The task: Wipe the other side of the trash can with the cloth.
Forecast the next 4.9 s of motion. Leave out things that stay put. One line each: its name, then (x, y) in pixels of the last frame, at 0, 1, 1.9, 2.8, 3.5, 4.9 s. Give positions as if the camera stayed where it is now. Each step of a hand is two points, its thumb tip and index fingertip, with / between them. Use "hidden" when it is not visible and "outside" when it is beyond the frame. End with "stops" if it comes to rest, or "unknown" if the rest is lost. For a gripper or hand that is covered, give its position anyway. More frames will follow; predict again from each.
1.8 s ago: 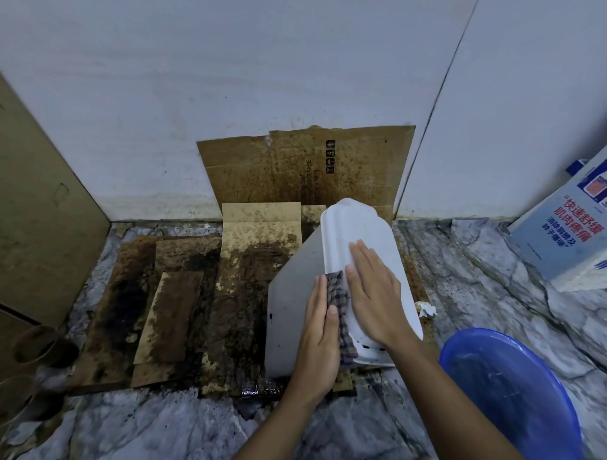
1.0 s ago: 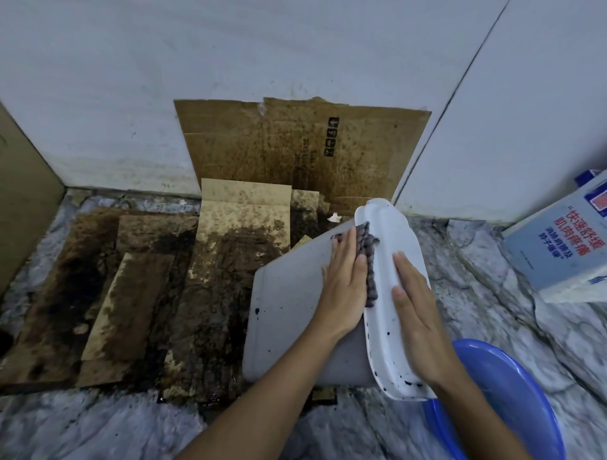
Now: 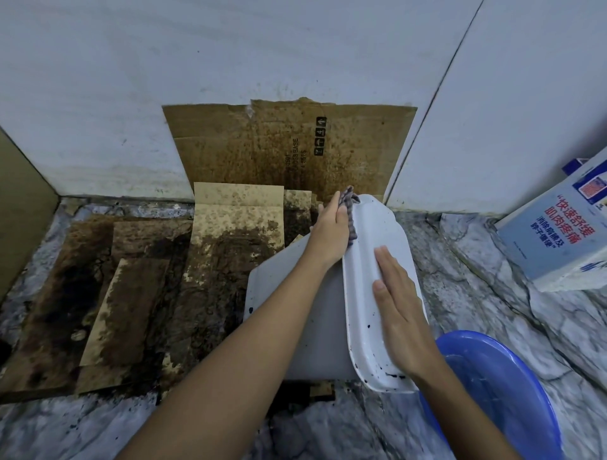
checkered cloth: (347, 215) (336, 323) (300, 330) (266, 337) (346, 307) (272, 285)
left hand: (346, 200)/(341, 188) (338, 315)/(328, 282) (304, 322)/(293, 294) (268, 328)/(260, 307) (355, 310)/(347, 275) (271, 278)/(265, 261)
right hand: (377, 281)/(378, 248) (392, 282)/(392, 252) (385, 292)/(394, 255) stops

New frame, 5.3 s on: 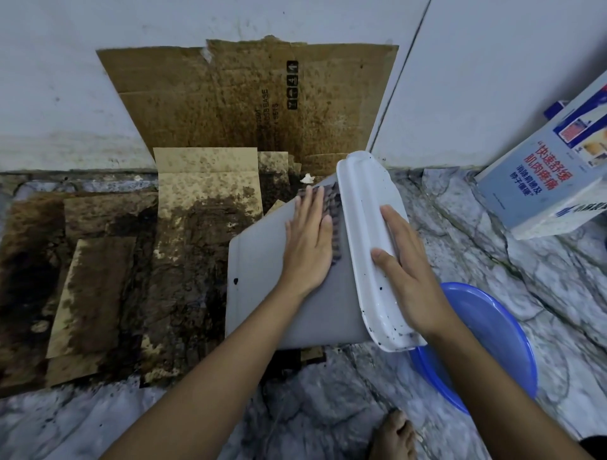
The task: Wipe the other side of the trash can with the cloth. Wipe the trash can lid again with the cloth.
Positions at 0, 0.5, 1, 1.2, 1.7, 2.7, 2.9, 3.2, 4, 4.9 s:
gray trash can with white lid: (324, 261) (331, 260) (329, 258) (329, 262) (328, 261) (321, 261) (320, 265) (321, 269) (261, 274) (236, 267)
checkered cloth: (325, 223) (265, 243) (262, 251) (298, 233) (326, 214) (279, 227) (279, 223) (287, 226) (226, 256) (210, 252)
left hand: (328, 214)/(320, 186) (263, 235)/(258, 217) (260, 244)/(253, 226) (300, 222)/(292, 199) (329, 205)/(322, 178) (272, 211)/(273, 183) (273, 204)/(276, 170) (281, 201)/(291, 163) (220, 233)/(229, 206) (226, 242)/(224, 199)
right hand: (376, 248)/(383, 208) (378, 247)/(386, 208) (376, 248)/(383, 208) (375, 248)/(382, 208) (375, 249)/(382, 208) (358, 237)/(358, 201) (349, 243)/(346, 209) (343, 245)/(345, 204) (276, 239)/(267, 209) (265, 246)/(286, 201)

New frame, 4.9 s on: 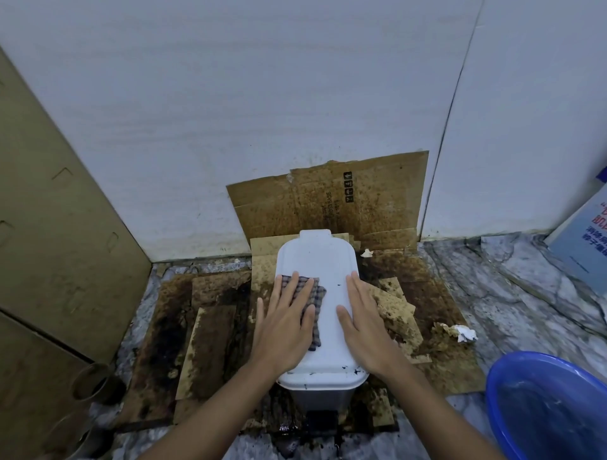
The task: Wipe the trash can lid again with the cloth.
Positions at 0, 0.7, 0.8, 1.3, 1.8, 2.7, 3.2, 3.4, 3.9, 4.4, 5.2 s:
checkered cloth: (302, 309) (310, 248) (309, 258) (302, 336) (305, 256) (301, 320) (284, 320) (304, 322) (332, 319) (324, 247) (336, 334)
left hand: (312, 302)/(309, 275) (314, 240)/(312, 225) (314, 253)/(312, 235) (316, 331)/(311, 297) (312, 249)/(309, 231) (310, 307)/(304, 282) (264, 304)/(268, 280) (270, 304)/(271, 282) (302, 306)/(293, 281) stops
right hand: (336, 305)/(349, 274) (337, 303)/(347, 274) (337, 303)/(347, 274) (338, 305)/(349, 275) (336, 303)/(347, 274) (338, 303)/(346, 274) (279, 314)/(280, 286) (298, 319)/(299, 288) (320, 317)/(327, 283) (318, 246)/(325, 227) (324, 334)/(334, 297)

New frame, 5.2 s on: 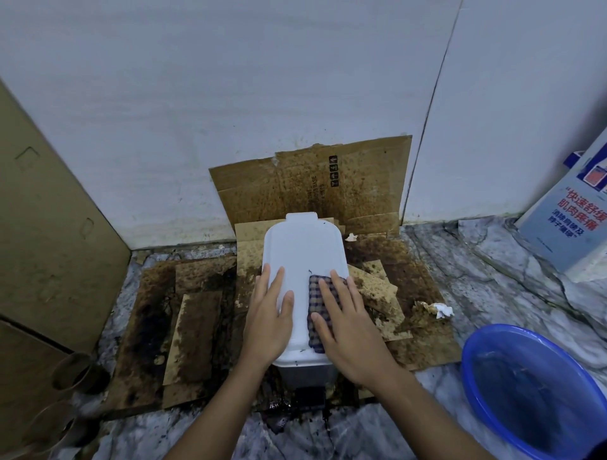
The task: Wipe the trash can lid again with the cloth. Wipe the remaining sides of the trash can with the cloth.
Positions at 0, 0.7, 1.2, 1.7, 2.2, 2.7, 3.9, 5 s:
gray trash can with white lid: (305, 302) (305, 302) (305, 302) (305, 302) (307, 299) (307, 298) (313, 311) (311, 315)
checkered cloth: (326, 311) (311, 224) (320, 273) (327, 302) (332, 301) (332, 301) (332, 301) (278, 323)
left hand: (291, 289)/(282, 266) (290, 288)/(281, 262) (290, 289)/(281, 265) (288, 292)/(278, 272) (306, 322)/(283, 301) (308, 321)/(284, 303) (259, 284)/(265, 269) (291, 335)/(264, 310)
right hand: (315, 312)/(323, 276) (306, 223)/(314, 207) (311, 273)/(313, 246) (314, 286)/(316, 256) (308, 236)/(309, 219) (309, 237)/(309, 219) (351, 288)/(375, 266) (341, 261)/(334, 240)

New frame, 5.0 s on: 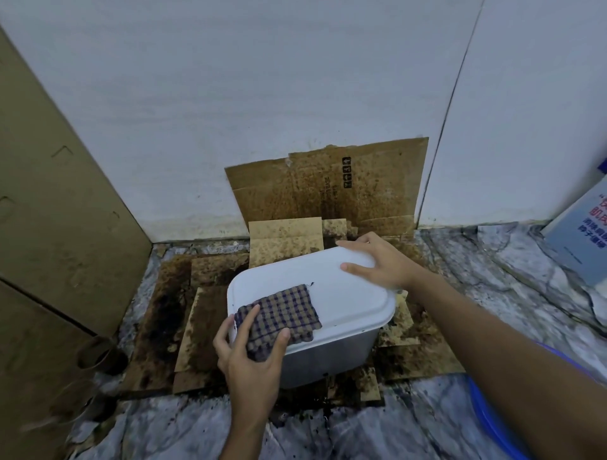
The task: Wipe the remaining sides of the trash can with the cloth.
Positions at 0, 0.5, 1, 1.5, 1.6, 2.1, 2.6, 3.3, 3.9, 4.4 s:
gray trash can with white lid: (309, 315) (286, 302) (273, 310) (277, 318) (276, 320) (276, 320) (276, 320) (270, 307) (263, 304) (260, 301)
checkered cloth: (277, 321) (237, 288) (227, 286) (246, 295) (260, 296) (324, 306) (317, 300) (309, 290) (303, 269) (298, 285)
left hand: (287, 333)/(264, 308) (238, 299)/(225, 271) (222, 295)/(218, 268) (244, 303)/(237, 272) (259, 305)/(252, 273) (331, 310)/(318, 273) (279, 270)/(279, 253) (278, 272)/(260, 246) (268, 264)/(253, 241) (268, 266)/(253, 241)
right hand: (343, 263)/(339, 242) (326, 259)/(332, 236) (307, 275)/(320, 255) (330, 272)/(334, 252) (336, 268)/(337, 251) (335, 287)/(329, 268) (311, 298)/(305, 273) (310, 291)/(314, 264) (311, 265)/(314, 246) (297, 286)/(307, 259)

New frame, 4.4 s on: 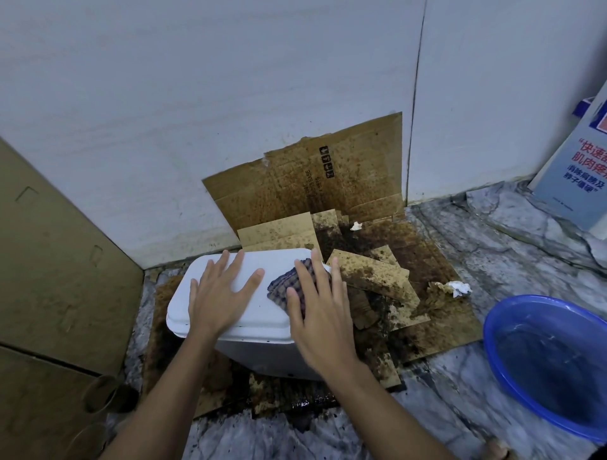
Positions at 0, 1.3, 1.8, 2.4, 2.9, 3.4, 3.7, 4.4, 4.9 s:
gray trash can with white lid: (258, 311) (252, 305) (251, 299) (252, 295) (249, 294) (246, 291) (247, 287) (244, 295) (245, 294)
checkered cloth: (295, 286) (283, 269) (292, 277) (273, 289) (265, 290) (289, 297) (316, 311) (254, 279) (315, 312)
left hand: (260, 272)/(241, 249) (249, 259)/(266, 249) (236, 263)/(242, 243) (226, 255)/(225, 233) (252, 264)/(253, 236) (238, 261)/(239, 236) stops
right hand: (293, 288)/(299, 258) (278, 270)/(286, 245) (297, 271)/(297, 250) (265, 289)/(278, 259) (257, 288)/(270, 260) (293, 293)/(292, 278) (320, 307)/(318, 299) (247, 277)/(256, 251) (319, 309)/(320, 298)

